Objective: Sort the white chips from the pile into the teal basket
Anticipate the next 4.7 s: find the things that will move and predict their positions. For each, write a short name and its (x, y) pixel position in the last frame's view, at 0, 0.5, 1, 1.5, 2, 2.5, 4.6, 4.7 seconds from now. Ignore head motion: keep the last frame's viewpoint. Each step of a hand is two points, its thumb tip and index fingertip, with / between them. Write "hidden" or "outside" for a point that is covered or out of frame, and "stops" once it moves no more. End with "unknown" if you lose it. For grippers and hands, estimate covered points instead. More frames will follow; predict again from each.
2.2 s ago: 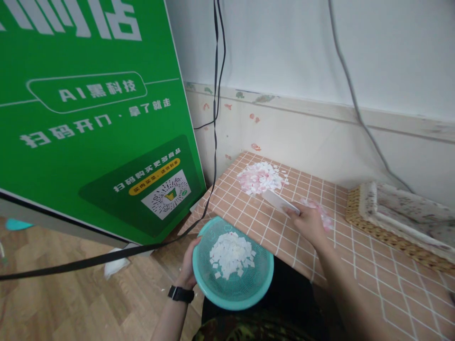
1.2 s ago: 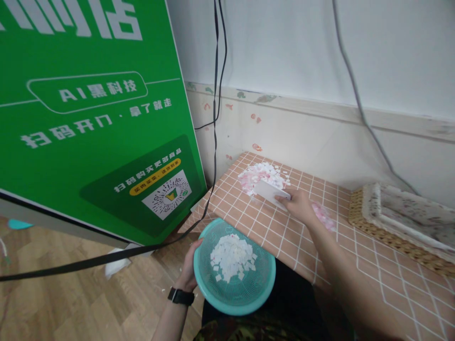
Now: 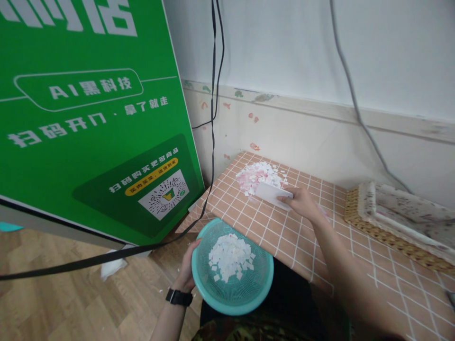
teal plastic basket: (232, 266) (233, 267) (233, 267) (234, 269) (238, 275) (247, 285) (256, 285) (256, 286)
white scraper card: (273, 195) (264, 195) (263, 204) (234, 217) (288, 209) (336, 207) (298, 200) (302, 201)
left hand: (203, 241)/(209, 242) (203, 242)/(209, 242) (204, 242)/(210, 242) (205, 243)/(210, 243) (210, 246)/(215, 246) (221, 252)/(226, 254) (228, 255)/(233, 253) (228, 255)/(234, 253)
right hand: (281, 196)/(281, 199) (272, 197)/(271, 199) (272, 204)/(267, 203) (246, 232)/(235, 218) (295, 219)/(291, 217) (341, 214)/(339, 210) (303, 201)/(302, 203) (307, 201)/(305, 203)

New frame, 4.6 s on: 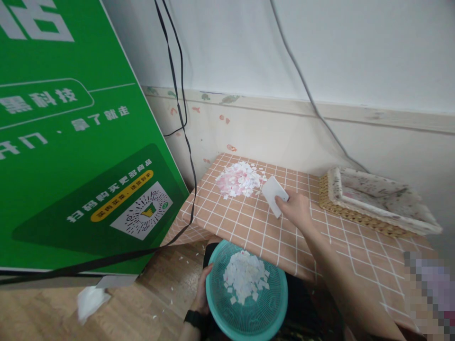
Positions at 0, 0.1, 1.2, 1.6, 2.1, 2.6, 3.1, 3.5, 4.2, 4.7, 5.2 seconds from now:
white scraper card: (275, 196) (278, 196) (274, 183) (275, 187) (274, 190) (270, 190) (271, 193) (274, 192) (275, 195) stops
right hand: (279, 196)/(279, 198) (282, 196)/(281, 197) (283, 183)/(282, 183) (285, 186)/(280, 186) (282, 187)/(276, 188) (282, 187)/(276, 188) (281, 190)/(278, 191) (284, 190)/(281, 191) stops

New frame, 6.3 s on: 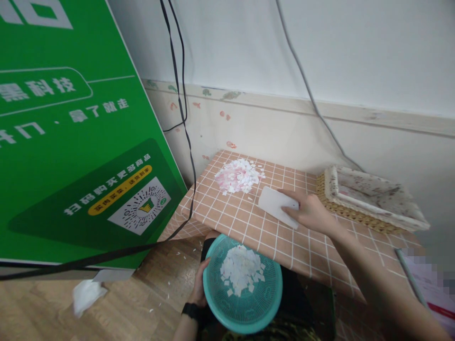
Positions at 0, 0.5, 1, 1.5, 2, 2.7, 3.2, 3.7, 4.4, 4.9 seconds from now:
white scraper card: (278, 207) (279, 202) (280, 205) (276, 210) (276, 216) (269, 208) (282, 229) (274, 234) (275, 237) (270, 231)
right hand: (288, 206)/(279, 190) (288, 203)/(281, 187) (286, 205)/(282, 189) (283, 212)/(280, 194) (283, 221)/(280, 204) (279, 216)/(274, 199) (266, 196)/(266, 202) (255, 207)/(255, 207) (256, 208)/(254, 209) (254, 202)/(254, 203)

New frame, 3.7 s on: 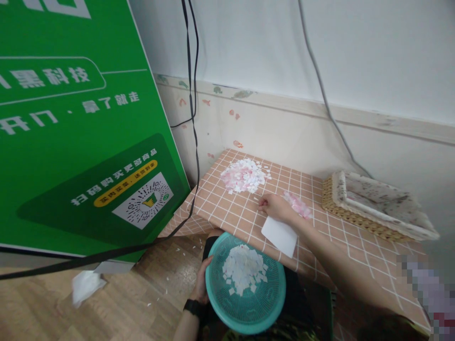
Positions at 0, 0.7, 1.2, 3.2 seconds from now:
white scraper card: (279, 236) (281, 239) (277, 232) (278, 187)
right hand: (261, 208)/(261, 208) (262, 209)/(260, 210) (261, 203)/(261, 203) (291, 183)/(287, 183)

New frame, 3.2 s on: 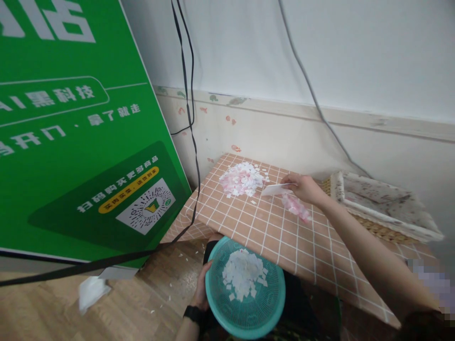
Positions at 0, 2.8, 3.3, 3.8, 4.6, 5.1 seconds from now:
white scraper card: (275, 189) (268, 193) (277, 195) (277, 198) (281, 209) (279, 217)
right hand: (287, 186)/(283, 186) (278, 190)/(273, 192) (290, 192)/(286, 193) (289, 196)/(286, 197) (290, 203)/(287, 206) (290, 210)/(285, 204)

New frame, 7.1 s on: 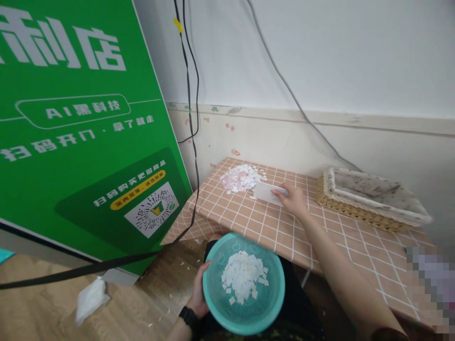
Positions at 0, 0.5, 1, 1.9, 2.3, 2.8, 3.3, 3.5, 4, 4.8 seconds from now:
white scraper card: (269, 193) (276, 193) (275, 192) (268, 194) (276, 198) (251, 213) (286, 204) (293, 202) (263, 188) (262, 198)
right hand: (275, 189)/(277, 190) (279, 188)/(281, 188) (279, 189)/(281, 190) (275, 194)/(275, 196) (282, 196)/(283, 198) (262, 227)/(253, 220) (291, 212)/(290, 209) (297, 201)/(298, 204) (269, 189)/(266, 186) (269, 195)/(267, 194)

